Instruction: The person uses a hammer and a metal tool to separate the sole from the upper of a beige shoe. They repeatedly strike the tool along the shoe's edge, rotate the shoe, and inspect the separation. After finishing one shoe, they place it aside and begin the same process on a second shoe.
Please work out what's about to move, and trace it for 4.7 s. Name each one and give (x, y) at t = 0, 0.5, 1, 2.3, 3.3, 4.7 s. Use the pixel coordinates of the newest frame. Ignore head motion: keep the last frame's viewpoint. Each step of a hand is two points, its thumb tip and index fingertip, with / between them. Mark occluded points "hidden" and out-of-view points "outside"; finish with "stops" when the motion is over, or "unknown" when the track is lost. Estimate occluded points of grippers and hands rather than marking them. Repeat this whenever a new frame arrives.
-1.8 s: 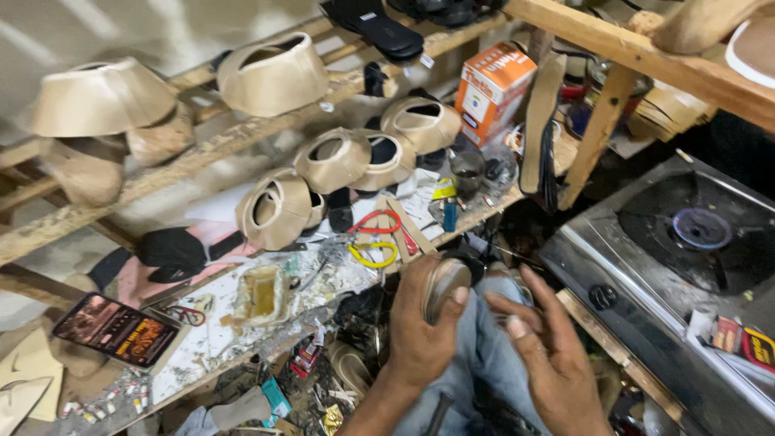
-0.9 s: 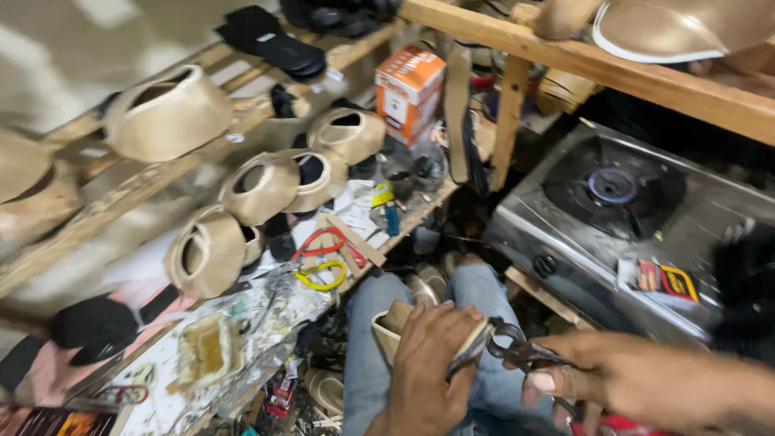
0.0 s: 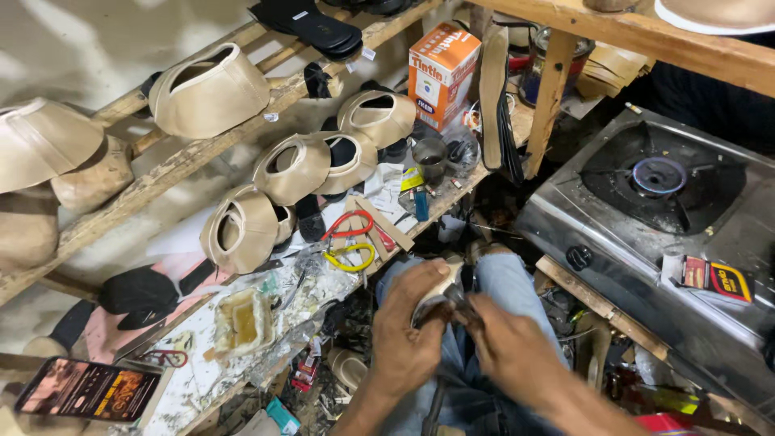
beige shoe on a last: (436, 293) (413, 292) (432, 298) (407, 312) (431, 287) (403, 315)
metal lasting pincers: (463, 308) (441, 283) (471, 301) (422, 318) hidden hidden
cobbler's hammer with black grip: (436, 418) (436, 418) (436, 418) (436, 418) (478, 416) (412, 420)
left hand: (438, 310)/(439, 268) (410, 296)/(401, 257) (436, 311)/(433, 272) (395, 293)/(411, 272) (414, 245)/(413, 230) (346, 296)/(320, 266)
right hand: (468, 324)/(461, 296) (475, 322)/(451, 291) (480, 328)/(495, 324) (448, 335)/(440, 303) (468, 415)/(465, 400) (483, 358)/(468, 322)

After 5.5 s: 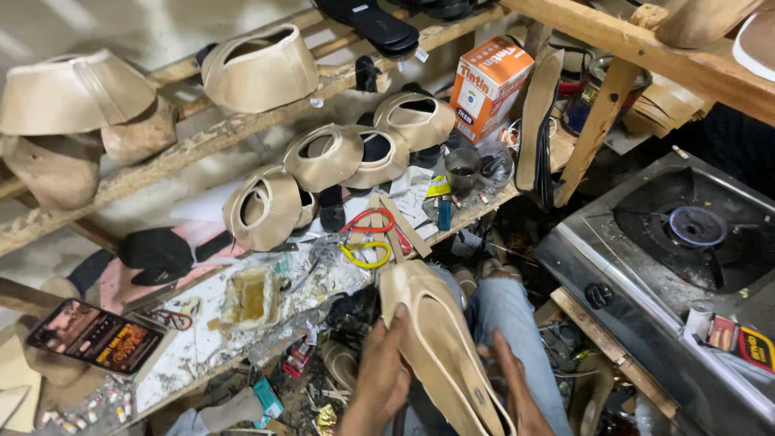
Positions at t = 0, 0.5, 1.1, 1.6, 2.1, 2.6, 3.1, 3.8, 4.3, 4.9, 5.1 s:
beige shoe on a last: (442, 351) (451, 371) (448, 286) (457, 309) (439, 312) (433, 304) (416, 313) (436, 285) (424, 315) (433, 305) (431, 303)
metal lasting pincers: hidden hidden outside outside outside (501, 336) (447, 302) (465, 303) (427, 364) (427, 338) (427, 341)
left hand: (396, 309)/(412, 303) (409, 343)/(428, 335) (412, 235)/(428, 228) (489, 359)/(503, 346) (450, 306)/(441, 273) (445, 306)/(433, 275) (430, 306)/(419, 269) (419, 286)/(412, 257) (400, 366)/(386, 328) (404, 339)/(397, 314) (404, 343)/(396, 311)
right hand: (490, 377)/(488, 323) (490, 349)/(472, 343) (487, 241)/(473, 228) (493, 307)/(484, 291) (510, 368)/(526, 327) (482, 357)/(484, 327) (446, 311)/(452, 304) (454, 314)/(453, 303) (442, 370)/(450, 365) (438, 353)/(439, 343) (439, 355)/(437, 337)

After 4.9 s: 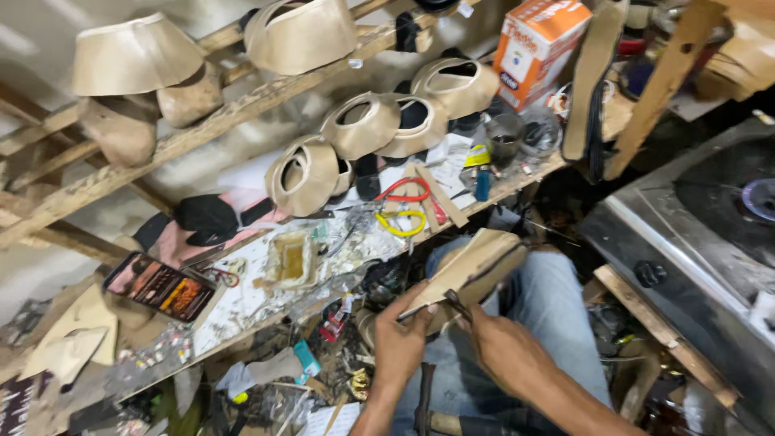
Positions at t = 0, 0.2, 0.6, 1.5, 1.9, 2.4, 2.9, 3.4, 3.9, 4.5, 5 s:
beige shoe on a last: (467, 276) (466, 274) (474, 272) (498, 308) (520, 186) (516, 212) (532, 219) (522, 153) (566, 278) outside outside
metal lasting pincers: (460, 306) (460, 310) (473, 324) (486, 396) stops
left hand: (437, 308)/(431, 283) (437, 311)/(430, 280) (444, 301)/(435, 272) (447, 343)/(443, 289) (457, 213)/(462, 162) (467, 235)/(469, 194) (479, 249)/(480, 210) (436, 154)/(433, 124) (552, 270)/(558, 254) (531, 281)/(539, 278) (541, 276)/(555, 272)
right hand: (471, 323)/(472, 314) (471, 326)/(471, 309) (493, 343)/(485, 323) (541, 281)/(528, 280) (565, 130)/(554, 143) (565, 160)/(541, 184) (612, 190)/(579, 198) (587, 194)/(598, 159) (567, 340)/(602, 313) outside outside

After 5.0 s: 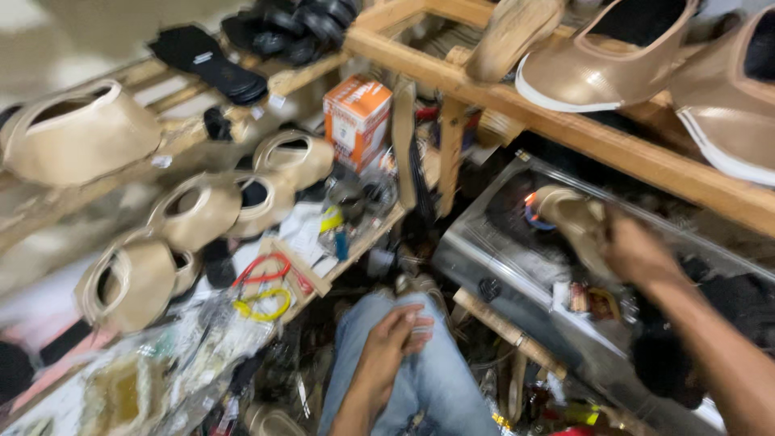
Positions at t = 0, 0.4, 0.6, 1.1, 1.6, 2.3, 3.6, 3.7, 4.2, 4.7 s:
beige shoe on a last: (579, 228) (415, 334) (382, 333) (412, 332) (436, 350) (439, 354) (425, 366) stops
metal lasting pincers: outside outside outside (437, 424) (453, 272) (477, 304) (446, 323) (451, 318) (449, 312) (453, 309)
left hand: (410, 318)/(421, 309) (392, 294)/(389, 271) (383, 286)/(372, 262) (388, 277)/(394, 271) (431, 299)/(431, 283) (425, 307)/(440, 296) (427, 315)/(444, 313) (430, 313)/(441, 308) (425, 310)/(442, 304) (432, 312)/(437, 296)
right hand: (588, 239)/(599, 197) (458, 350)/(449, 329) outside/(394, 431) (442, 432)/(421, 427) (443, 292)/(456, 269) (495, 340)/(480, 316) (471, 339)/(463, 321) (469, 339)/(464, 326) (468, 334)/(465, 320) (456, 335)/(454, 330)

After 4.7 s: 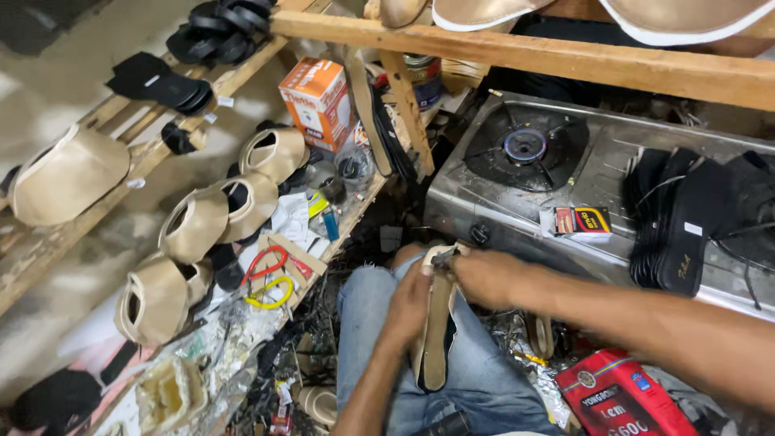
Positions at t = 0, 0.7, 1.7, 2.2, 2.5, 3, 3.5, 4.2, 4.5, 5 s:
beige shoe on a last: (436, 317) (432, 324) (405, 294) (414, 293) (421, 305) (427, 316) (423, 316) (370, 290) (392, 334) (379, 340)
metal lasting pincers: (448, 260) (447, 275) (465, 349) (476, 393) (476, 393) (476, 393) (476, 393) (489, 355) (495, 307) (462, 302)
cobbler's hammer with black grip: (441, 428) (441, 428) (476, 362) (502, 314) (475, 265) (441, 289) (433, 324) (419, 407) stops
left hand: (427, 267)/(433, 252) (426, 265)/(443, 266) (383, 234)/(393, 227) (362, 232)/(419, 226) (369, 244)/(417, 232) (374, 255)/(428, 246) (380, 259)/(419, 250) (371, 291)/(370, 268) (458, 337)/(431, 301) (426, 338)/(404, 307)
right hand: (457, 284)/(456, 279) (464, 293)/(464, 282) (438, 413)/(445, 390) (466, 327)/(453, 282) (446, 279)/(450, 278) (451, 312)/(455, 290) (464, 347)/(461, 325) (472, 351)/(474, 340) (474, 325)/(465, 313) (444, 320)/(441, 322)

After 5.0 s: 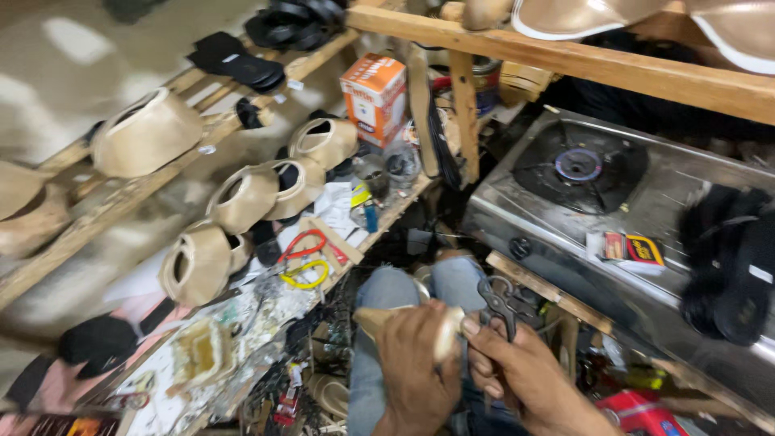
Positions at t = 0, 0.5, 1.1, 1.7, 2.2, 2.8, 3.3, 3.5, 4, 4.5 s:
beige shoe on a last: (412, 332) (387, 303) (382, 306) (398, 301) (383, 300) (373, 298) (419, 284) (423, 296) (422, 303) (428, 301)
metal lasting pincers: (499, 309) (425, 304) (393, 288) (416, 277) (398, 288) (385, 282) (444, 288) (447, 293) (443, 303) (443, 308)
left hand: (459, 338)/(441, 304) (383, 308)/(392, 278) (371, 281)/(383, 274) (388, 277)/(404, 269) (375, 276)/(377, 261) (366, 271)/(382, 264) (421, 298)/(422, 264) (426, 308)/(425, 276) (419, 308)/(429, 288) (429, 301)/(439, 285)
right hand: (475, 325)/(470, 327) (430, 330)/(440, 315) (422, 307)/(416, 295) (455, 321)/(447, 305) (427, 317)/(424, 308) (413, 312)/(404, 293) (444, 321)/(456, 318) (456, 326)/(473, 327) (465, 332)/(456, 314) (458, 335)/(448, 314)

